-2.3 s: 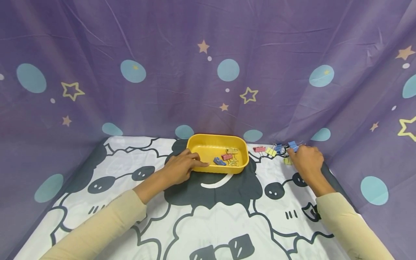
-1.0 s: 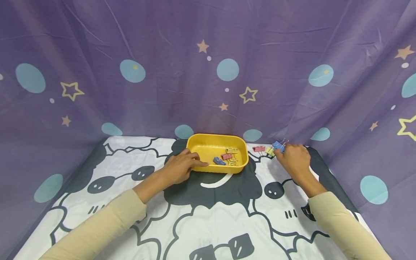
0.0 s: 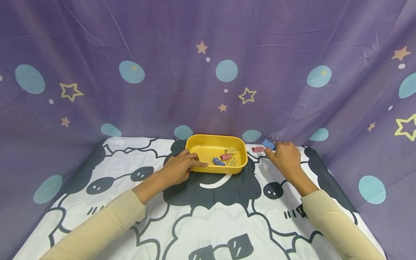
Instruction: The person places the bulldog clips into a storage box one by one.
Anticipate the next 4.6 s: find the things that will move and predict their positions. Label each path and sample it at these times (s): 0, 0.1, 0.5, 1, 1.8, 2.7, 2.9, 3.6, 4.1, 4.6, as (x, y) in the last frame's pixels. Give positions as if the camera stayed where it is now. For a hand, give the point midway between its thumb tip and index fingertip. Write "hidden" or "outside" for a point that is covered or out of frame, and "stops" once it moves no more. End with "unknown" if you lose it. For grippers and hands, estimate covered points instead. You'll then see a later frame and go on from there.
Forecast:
blue bulldog clip: (268, 144) (268, 144) (262, 143) (257, 142) (246, 141) (231, 142) (229, 142) (220, 142) (216, 143) (215, 142)
right hand: (269, 151) (268, 151) (261, 150) (257, 148) (246, 148) (232, 149) (229, 149) (221, 149) (217, 151) (215, 150)

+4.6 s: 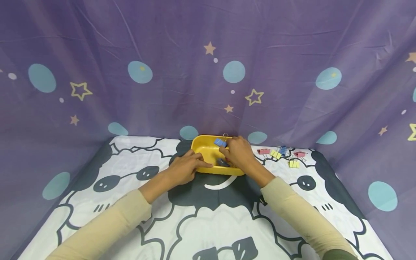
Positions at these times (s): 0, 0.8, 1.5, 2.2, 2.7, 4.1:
blue bulldog clip: (220, 143) (219, 155) stops
right hand: (221, 151) (226, 152) (234, 148) (236, 142) (239, 144) (260, 146)

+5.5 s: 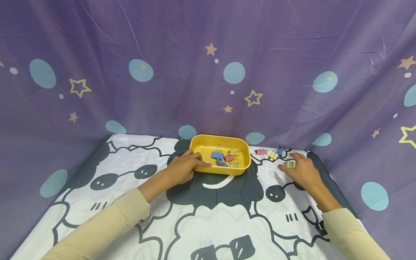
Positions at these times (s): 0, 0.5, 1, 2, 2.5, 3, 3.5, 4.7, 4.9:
yellow bulldog clip: (291, 164) (291, 164) (290, 164) (292, 162) (291, 162) (290, 160) (289, 157) (275, 149) (271, 148)
right hand: (280, 159) (285, 161) (285, 163) (287, 167) (286, 168) (284, 166) (282, 162) (269, 151) (265, 150)

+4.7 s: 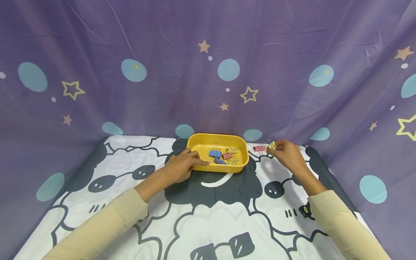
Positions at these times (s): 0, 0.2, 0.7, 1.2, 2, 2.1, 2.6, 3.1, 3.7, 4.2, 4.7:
yellow bulldog clip: (272, 146) (268, 145) (256, 144) (248, 146) (242, 148) (237, 154) stops
right hand: (266, 148) (262, 147) (251, 146) (243, 147) (236, 148) (236, 149) (239, 148) (244, 148) (252, 149) (255, 150) (264, 153)

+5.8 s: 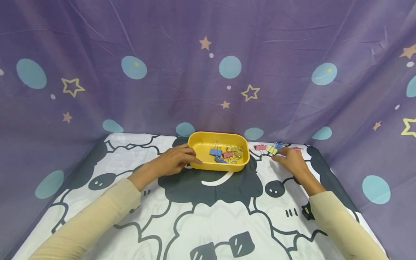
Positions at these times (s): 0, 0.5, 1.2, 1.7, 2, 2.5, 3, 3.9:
yellow bulldog clip: (273, 150) (273, 150) (272, 150) (270, 151) (270, 151) (269, 149) (275, 148) (271, 142)
right hand: (271, 154) (269, 155) (270, 157) (269, 158) (268, 158) (267, 152) (273, 152) (270, 145)

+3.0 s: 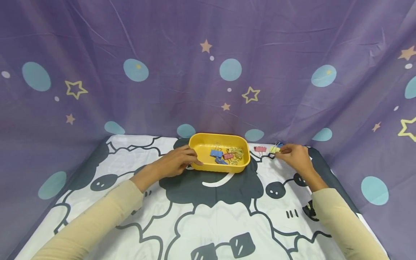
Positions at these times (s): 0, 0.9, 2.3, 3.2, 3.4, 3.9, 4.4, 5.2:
yellow bulldog clip: (275, 149) (271, 143) (244, 144) (229, 144) (226, 144) (219, 145) (214, 146) (212, 159)
right hand: (273, 153) (270, 146) (244, 147) (229, 147) (226, 147) (218, 148) (213, 149) (212, 152)

